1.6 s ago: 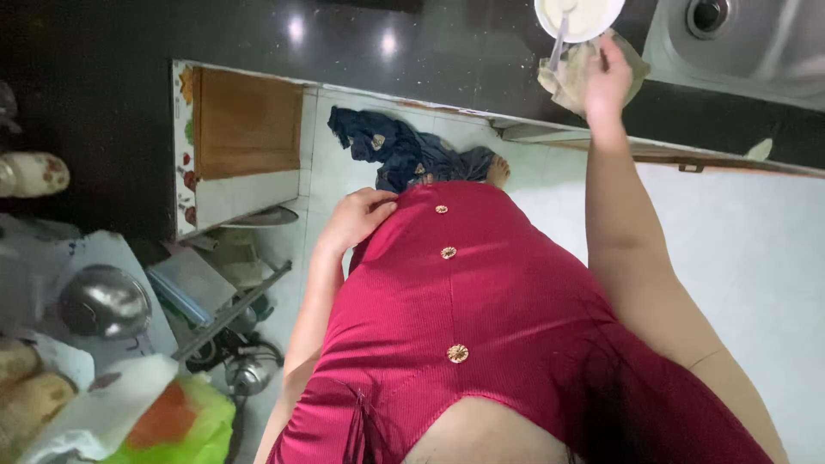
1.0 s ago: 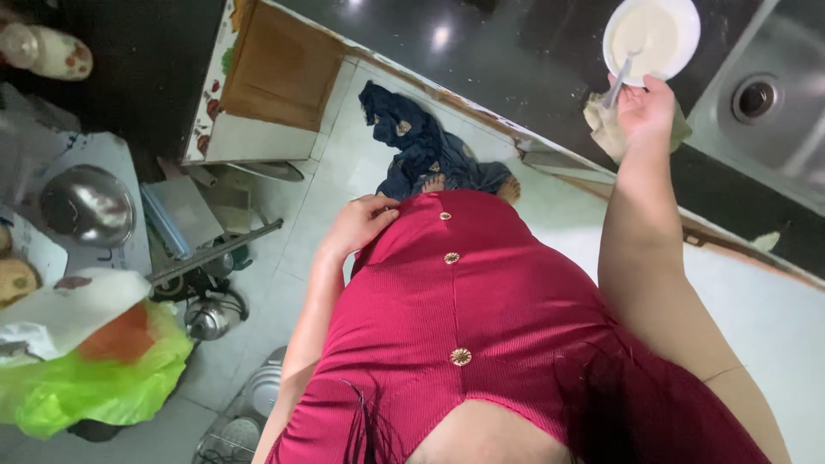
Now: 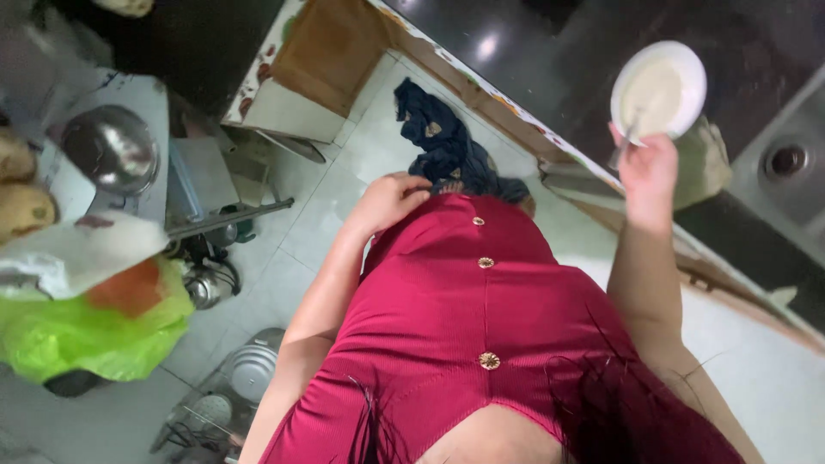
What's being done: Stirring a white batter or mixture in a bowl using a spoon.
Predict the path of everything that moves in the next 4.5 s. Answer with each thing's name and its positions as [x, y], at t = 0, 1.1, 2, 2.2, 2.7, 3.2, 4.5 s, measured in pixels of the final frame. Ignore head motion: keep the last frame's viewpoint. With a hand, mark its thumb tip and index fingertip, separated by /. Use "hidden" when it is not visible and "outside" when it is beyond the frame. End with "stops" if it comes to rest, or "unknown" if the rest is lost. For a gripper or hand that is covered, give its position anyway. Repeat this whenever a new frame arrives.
white bowl of batter: [659, 93] [485, 115] [475, 119] [473, 118] [469, 119] [452, 128] [426, 146]
metal spoon: [625, 139] [439, 118] [457, 130] [460, 143] [452, 131] [412, 132] [377, 145]
left hand: [425, 196]/[428, 186] [423, 127]/[428, 115] [396, 163]/[425, 142] [403, 167]/[420, 151] [390, 161]/[413, 142] [378, 160]/[388, 129] [360, 165]/[360, 164]
right hand: [647, 136]/[649, 106] [511, 154]/[530, 112] [509, 157]/[519, 110] [508, 157]/[516, 110] [506, 159]/[511, 114] [493, 170]/[497, 113] [473, 166]/[449, 121]

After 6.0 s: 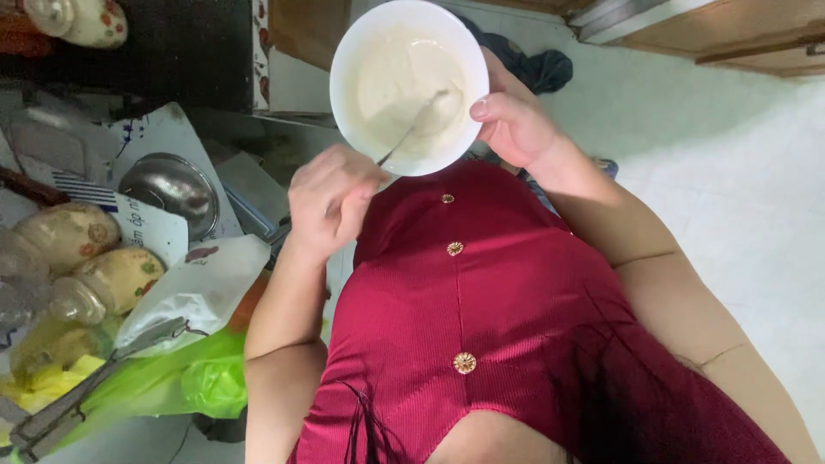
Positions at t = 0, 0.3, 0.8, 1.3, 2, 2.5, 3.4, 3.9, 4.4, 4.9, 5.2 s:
metal spoon: [412, 128] [389, 98] [369, 100] [364, 103] [395, 137] [396, 131] [394, 114] [382, 120] [346, 104] [401, 130] [358, 103]
left hand: [372, 178]/[376, 176] [379, 159]/[375, 158] [368, 169]/[363, 162] [365, 169]/[357, 160] [385, 206]/[377, 191] [394, 202]/[384, 187] [381, 179]/[375, 169] [370, 180]/[364, 172] [339, 165]/[331, 161] [367, 183]/[365, 187] [357, 171]/[346, 170]
right hand: [480, 107]/[449, 50] [482, 110]/[449, 45] [482, 105]/[459, 38] [481, 108]/[456, 42] [479, 108]/[451, 41] [478, 115]/[448, 54] [482, 117]/[451, 55] [478, 119]/[449, 60] [480, 112]/[458, 43] [466, 105]/[449, 38] [471, 110]/[449, 33]

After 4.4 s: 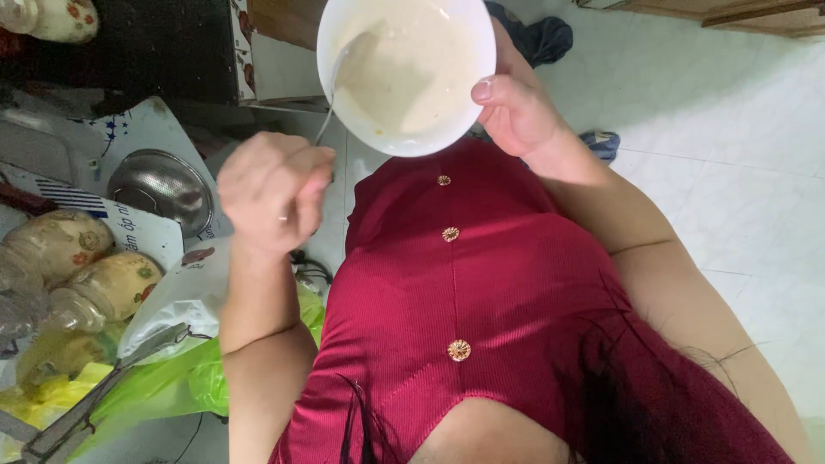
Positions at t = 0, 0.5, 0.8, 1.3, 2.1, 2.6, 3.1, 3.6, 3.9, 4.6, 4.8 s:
white bowl of batter: [406, 68] [392, 67] [392, 74] [397, 76] [407, 74] [406, 79] [408, 79] [414, 77] [414, 74] [418, 81] [429, 83]
metal spoon: [334, 93] [393, 118] [348, 91] [354, 94] [357, 89] [374, 95] [395, 103] [407, 132] [384, 99] [398, 112] [434, 141]
left hand: [331, 159]/[322, 155] [361, 176]/[359, 180] [351, 164]/[340, 163] [350, 162]/[340, 156] [355, 166]/[343, 155] [370, 164]/[361, 154] [382, 176]/[374, 162] [371, 202]/[364, 192] [373, 179]/[364, 160] [375, 181]/[364, 163] [394, 208]/[391, 185]
right hand: [478, 94]/[452, 20] [463, 86]/[442, 16] [468, 92]/[441, 10] [473, 97]/[443, 25] [480, 98]/[452, 20] [480, 102]/[449, 32] [483, 100]/[449, 35] [494, 89]/[455, 21] [491, 90]/[457, 16] [496, 72]/[449, 25] [510, 66]/[462, 27]

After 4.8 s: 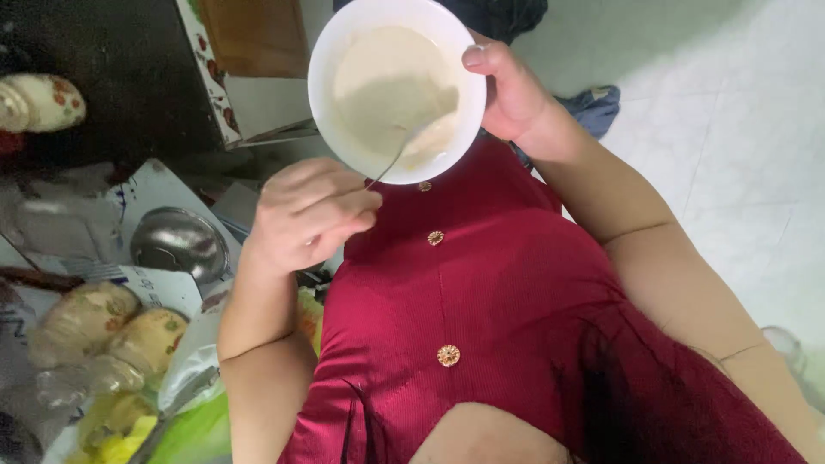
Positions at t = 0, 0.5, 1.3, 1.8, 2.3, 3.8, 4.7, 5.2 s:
white bowl of batter: [397, 89] [425, 91] [423, 88] [436, 79] [440, 71] [425, 21] [437, 56] [448, 58]
metal spoon: [404, 147] [395, 115] [390, 139] [407, 106] [427, 127] [402, 92] [403, 57] [427, 65]
left hand: [379, 220]/[371, 199] [365, 188]/[358, 172] [360, 192]/[356, 183] [364, 166]/[359, 154] [386, 189]/[384, 171] [376, 120]/[377, 124] [355, 126]/[371, 120] [384, 128]/[387, 113]
right hand: [471, 54]/[418, 27] [505, 56]/[441, 43] [508, 60]/[444, 37] [529, 59]/[467, 24] [530, 67]/[479, 18] [497, 57]/outside [529, 59]/outside [539, 56]/outside

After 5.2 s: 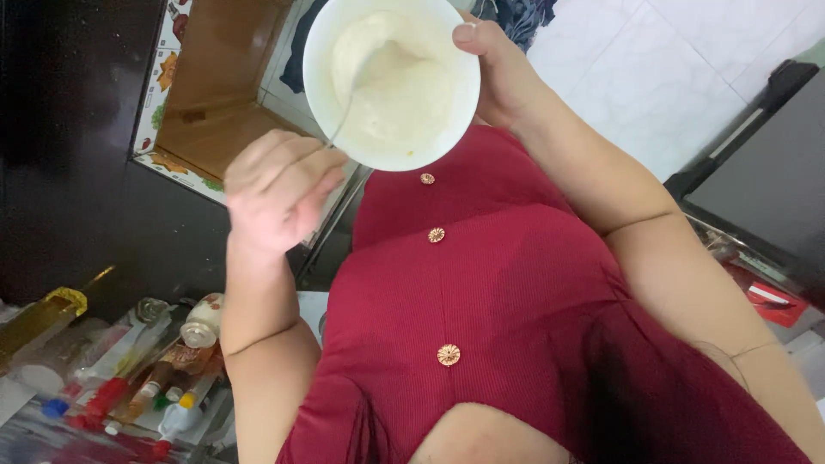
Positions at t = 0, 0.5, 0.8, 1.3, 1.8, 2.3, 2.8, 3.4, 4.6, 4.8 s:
white bowl of batter: [392, 79] [401, 79] [402, 78] [401, 75] [401, 88] [389, 56] [387, 70] stops
metal spoon: [352, 97] [397, 136] [365, 90] [363, 100] [354, 66] [379, 111] [356, 103] [399, 121] [364, 118] [373, 136]
left hand: [345, 164]/[336, 151] [376, 210]/[372, 194] [362, 168]/[354, 154] [346, 173]/[341, 158] [323, 140]/[318, 99] [355, 143]/[362, 133] [338, 135]/[339, 124] [391, 174]/[387, 153] [350, 174]/[349, 154] [352, 195]/[346, 176]
right hand: [462, 32]/[411, 4] [470, 27]/[417, 24] [473, 25]/[414, 23] [474, 30]/[418, 26] [468, 33]/[412, 29] [466, 42]/outside [464, 47]/[417, 9] [467, 40]/[424, 6] [468, 40]/outside [468, 39]/outside

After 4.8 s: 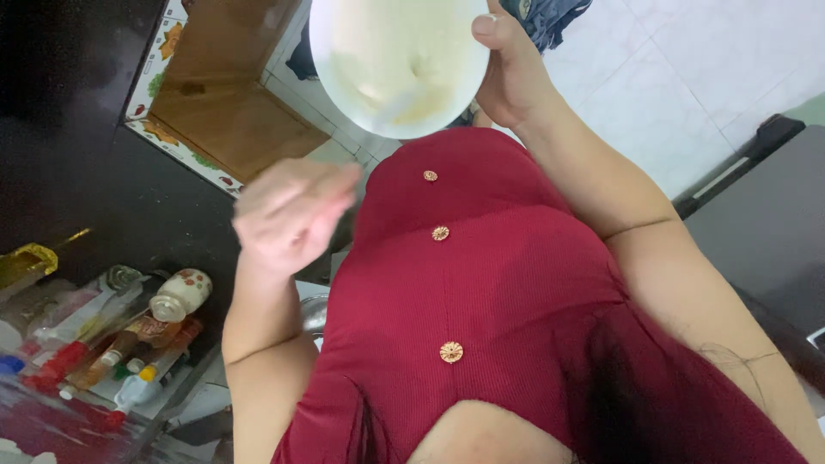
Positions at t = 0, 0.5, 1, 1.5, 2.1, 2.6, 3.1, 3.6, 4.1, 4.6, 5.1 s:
white bowl of batter: [400, 55] [391, 64] [388, 75] [374, 58] [378, 80] [380, 82] stops
metal spoon: [383, 122] [332, 58] [366, 89] [364, 111] [332, 91] [353, 108] [352, 109] [388, 133] [356, 124] [359, 113] [358, 111]
left hand: [358, 183]/[353, 162] [322, 133]/[314, 113] [346, 153]/[341, 142] [350, 139]/[354, 144] [325, 154]/[316, 137] [346, 170]/[335, 150] [326, 176]/[323, 162] [364, 197]/[356, 181] [332, 184]/[324, 169] [342, 182]/[334, 167] [340, 176]/[330, 160]
right hand: [483, 27]/outside [473, 41]/[432, 6] [465, 46]/[418, 9] [436, 62]/[422, 7] [454, 76]/[418, 20] [457, 71]/[417, 19] [457, 68]/[415, 19] [460, 61]/[417, 16] [458, 64]/[419, 17] [464, 61]/[426, 15] [462, 67]/[414, 26]

